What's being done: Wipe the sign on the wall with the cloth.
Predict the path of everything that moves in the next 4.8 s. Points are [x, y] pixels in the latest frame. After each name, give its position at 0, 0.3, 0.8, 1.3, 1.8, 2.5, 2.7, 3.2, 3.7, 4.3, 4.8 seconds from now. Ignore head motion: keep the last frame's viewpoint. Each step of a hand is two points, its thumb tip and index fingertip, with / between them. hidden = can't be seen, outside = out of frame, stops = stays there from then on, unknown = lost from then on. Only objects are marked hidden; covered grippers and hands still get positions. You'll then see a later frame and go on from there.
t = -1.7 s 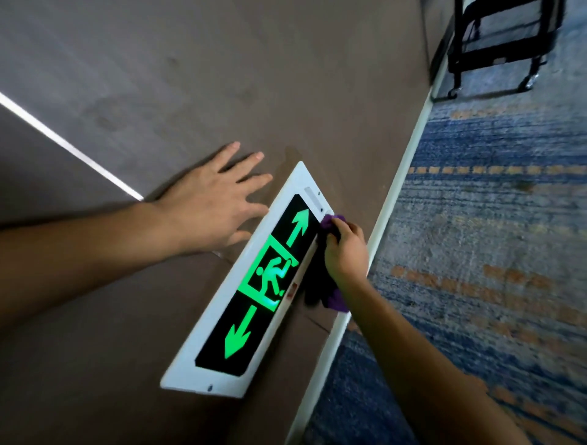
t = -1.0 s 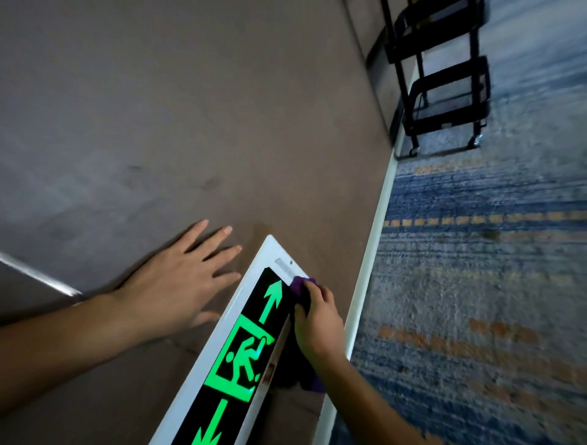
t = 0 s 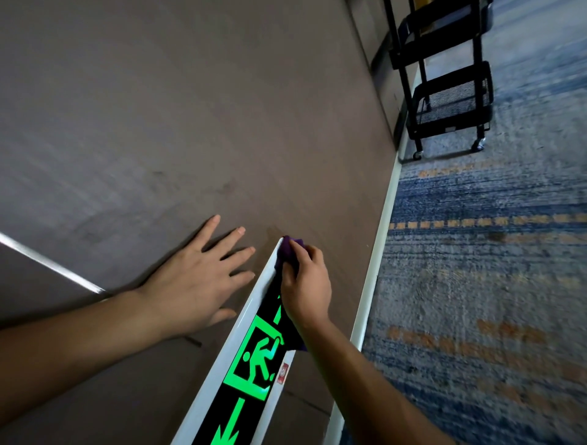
purple cloth: [285, 289] [314, 292] [309, 320] [289, 294] [260, 335] [279, 306] [269, 350] [314, 369] [315, 407] outside outside
left hand: [237, 311]/[252, 267] [231, 314]/[244, 272] [239, 310]/[253, 267] [221, 296]/[241, 250] [183, 304]/[202, 254] [186, 296]/[202, 248] [188, 298]/[203, 249] [240, 320]/[247, 259] [298, 315]/[306, 299] [249, 370]/[263, 373] [196, 333]/[187, 191]
right hand: [290, 259]/[294, 238] [317, 261]/[323, 239] [312, 278]/[316, 263] [288, 254]/[292, 236] [255, 286]/[258, 266] [272, 256]/[274, 240] [254, 290]/[257, 271] [291, 314]/[296, 284] [270, 362]/[266, 294] [236, 438]/[281, 297] [199, 430]/[223, 224]

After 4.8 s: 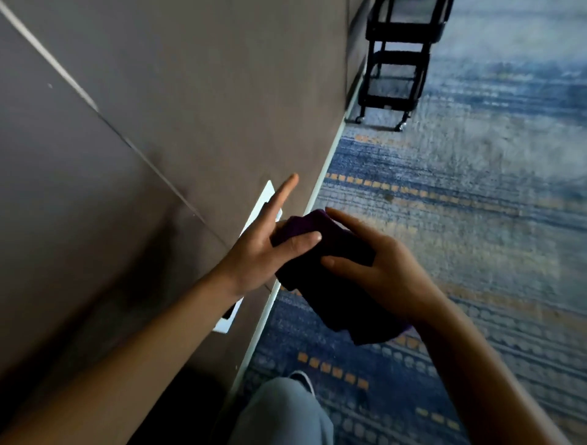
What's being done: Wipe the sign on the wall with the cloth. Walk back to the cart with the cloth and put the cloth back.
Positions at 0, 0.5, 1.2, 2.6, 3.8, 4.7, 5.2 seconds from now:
purple cloth: [332, 283] outside hidden hidden outside outside outside
left hand: [313, 238]/[299, 181] [573, 212]/[519, 90] unknown
right hand: [324, 260]/[328, 206] outside unknown

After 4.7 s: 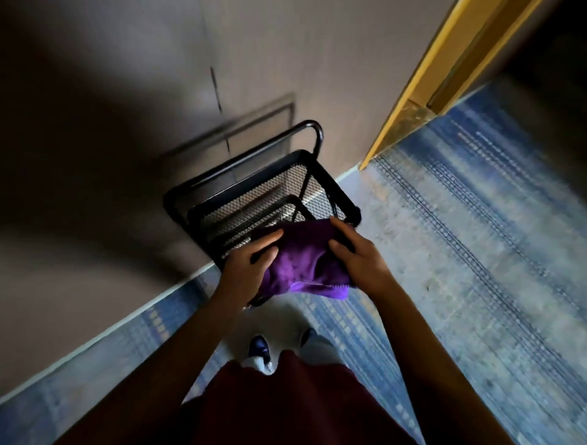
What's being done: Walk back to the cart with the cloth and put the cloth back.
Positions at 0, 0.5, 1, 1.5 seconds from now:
purple cloth: [301, 260] [287, 222] [292, 229] [296, 237]
left hand: [274, 250]/[283, 234] [270, 221]/[266, 204] [288, 242]/[271, 220] [281, 246]/[274, 221]
right hand: [330, 245]/[330, 220] [302, 222]/[297, 190] [310, 223]/[295, 198] [310, 231]/[304, 203]

